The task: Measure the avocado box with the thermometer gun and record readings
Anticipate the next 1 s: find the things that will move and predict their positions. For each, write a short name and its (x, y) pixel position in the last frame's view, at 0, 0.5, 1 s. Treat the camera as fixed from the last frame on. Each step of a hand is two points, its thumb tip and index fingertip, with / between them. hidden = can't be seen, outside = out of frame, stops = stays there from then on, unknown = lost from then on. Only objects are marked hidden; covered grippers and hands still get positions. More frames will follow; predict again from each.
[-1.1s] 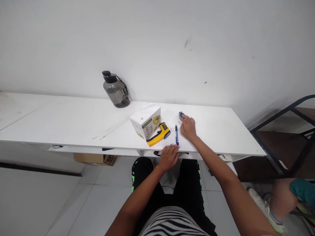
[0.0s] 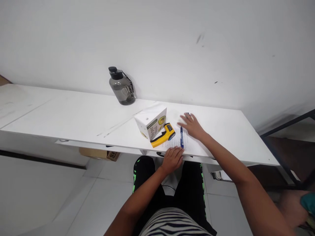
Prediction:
blue pen: (182, 138) (187, 134) (184, 138)
left hand: (182, 157)/(184, 150) (166, 160)/(166, 152) unknown
right hand: (185, 125)/(179, 121) (195, 132)/(191, 129) (191, 136)/(188, 132)

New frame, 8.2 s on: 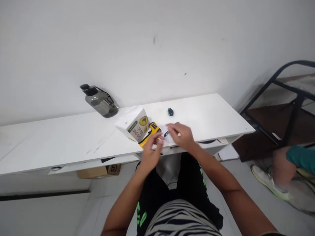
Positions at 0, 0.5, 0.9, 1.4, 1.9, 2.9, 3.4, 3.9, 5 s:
blue pen: (168, 132) (167, 121) (167, 123) (166, 124) (167, 124) (166, 124) (165, 123) (164, 122) (179, 127)
right hand: (167, 136)/(161, 128) (170, 111)/(170, 105) (175, 115)/(172, 111) (170, 115)/(171, 110) (171, 114)/(173, 110) (169, 115)/(171, 108) (159, 112)/(162, 105) (173, 110)/(170, 106) (174, 125)/(175, 128)

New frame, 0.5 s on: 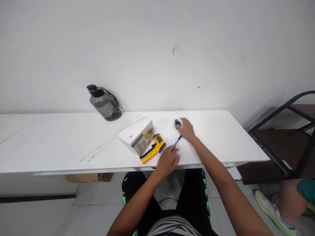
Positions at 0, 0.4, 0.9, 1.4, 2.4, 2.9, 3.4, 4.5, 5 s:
blue pen: (178, 140) (177, 142) (177, 144) (178, 144) (177, 145) (176, 144) (176, 143) (194, 154) (187, 152)
left hand: (178, 157)/(179, 150) (173, 154)/(178, 151) (173, 154)/(178, 151) (173, 154)/(178, 151) (173, 154)/(178, 151) (173, 155)/(178, 152) (173, 154)/(178, 152) (181, 168)/(180, 159) (182, 170)/(181, 161)
right hand: (179, 126)/(180, 119) (184, 131)/(180, 126) (179, 130)/(180, 124) (180, 129)/(182, 125) (178, 130)/(180, 122) (167, 125)/(171, 117) (184, 126)/(180, 120) (185, 145)/(184, 147) (187, 142)/(186, 137)

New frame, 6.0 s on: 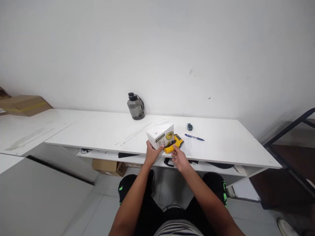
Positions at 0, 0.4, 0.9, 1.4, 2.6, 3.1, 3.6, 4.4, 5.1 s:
white avocado meal box: (161, 136) (164, 140) (176, 136) (180, 135) (153, 130) (153, 131) (154, 130) (150, 126) (149, 126)
yellow thermometer gun: (175, 144) (186, 143) (191, 157) (193, 157) hidden (192, 148) (178, 144) (163, 140) (163, 140)
blue pen: (194, 137) (194, 137) (194, 137) (194, 137) (194, 137) (194, 137) (194, 137) (194, 137) (207, 140)
left hand: (163, 145)/(155, 140) (166, 148)/(156, 143) (172, 141)/(167, 133) (175, 145)/(168, 132) (159, 140)/(145, 136) (159, 140)/(144, 136) (158, 139)/(144, 135) (156, 138)/(142, 134) (191, 160)/(193, 151)
right hand: (173, 144)/(172, 147) (178, 151)/(184, 148) (184, 165)/(185, 164) (185, 169)/(187, 167) unknown

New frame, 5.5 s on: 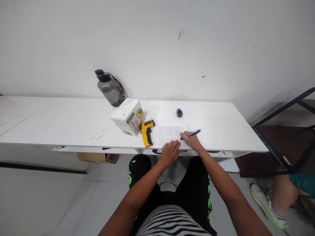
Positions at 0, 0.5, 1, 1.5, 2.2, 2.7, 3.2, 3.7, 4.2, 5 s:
blue pen: (191, 134) (190, 134) (190, 133) (190, 133) (190, 133) (190, 133) (192, 135) (179, 137) (178, 127) (176, 131)
left hand: (178, 150)/(180, 142) (178, 151)/(179, 145) (178, 151)/(180, 145) (178, 151)/(180, 145) (177, 151)/(179, 145) (178, 150)/(180, 145) (177, 150)/(179, 145) (177, 151)/(179, 145) (177, 151)/(179, 145) (144, 131)/(118, 129)
right hand: (181, 133)/(182, 139) (181, 133)/(181, 140) (182, 133)/(181, 139) (182, 133)/(181, 138) (183, 132)/(182, 138) (183, 132)/(183, 139) (185, 127)/(183, 131) (184, 131)/(182, 125) (187, 129)/(187, 124) (184, 131)/(183, 127)

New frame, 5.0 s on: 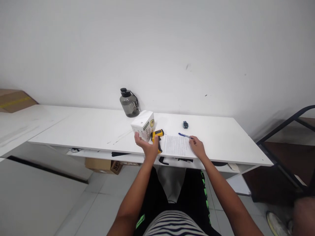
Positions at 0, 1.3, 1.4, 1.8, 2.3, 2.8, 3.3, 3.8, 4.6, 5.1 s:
white avocado meal box: (143, 125) (143, 124) (142, 124) (144, 130) (156, 134) (160, 134) (159, 132) (150, 124) (149, 130) (142, 126)
yellow thermometer gun: (157, 138) (158, 136) (160, 135) (164, 135) (173, 145) (179, 152) (181, 152) (192, 129) (191, 130) (169, 137)
right hand: (190, 140)/(189, 137) (155, 139)/(156, 137) (158, 135)/(158, 136) (160, 141)/(162, 140) (179, 157)/(173, 144) (184, 166)/(177, 149) (183, 167)/(178, 150) (183, 141)/(187, 131) (182, 138)/(186, 132) (165, 147)/(171, 133)

